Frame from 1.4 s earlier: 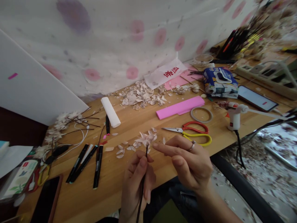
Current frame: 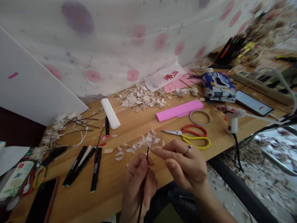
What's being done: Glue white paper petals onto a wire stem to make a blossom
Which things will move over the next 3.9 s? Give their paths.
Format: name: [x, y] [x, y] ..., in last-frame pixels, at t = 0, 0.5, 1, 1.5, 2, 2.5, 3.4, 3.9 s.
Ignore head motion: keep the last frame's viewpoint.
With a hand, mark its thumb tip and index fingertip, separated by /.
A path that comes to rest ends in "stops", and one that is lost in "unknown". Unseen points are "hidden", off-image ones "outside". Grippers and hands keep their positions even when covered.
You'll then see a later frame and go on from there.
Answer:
wire stem with white paper blossom: [148, 154] [147, 154] [148, 156] [149, 154] [148, 155] [122, 146] [118, 163] [114, 160]
left hand: [144, 160]/[154, 167] [142, 159]/[152, 168] [142, 162]/[154, 170] [146, 159]/[156, 167] [143, 160]/[153, 167] [124, 149]/[129, 155] [137, 152]/[142, 152] [125, 146]/[132, 158]
right hand: [167, 160]/[150, 150] [173, 166]/[153, 155] [171, 167]/[151, 150] [172, 157]/[154, 145] [173, 158]/[154, 144] [178, 133]/[172, 136] [147, 155]/[140, 166] [159, 171]/[153, 159]

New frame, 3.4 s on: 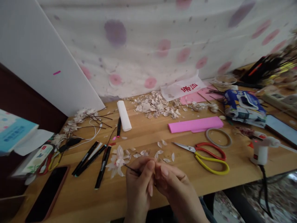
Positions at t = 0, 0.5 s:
left hand: [150, 161]/[154, 163] [140, 153]/[143, 166]
right hand: [161, 168]/[151, 177] [170, 188]/[169, 174]

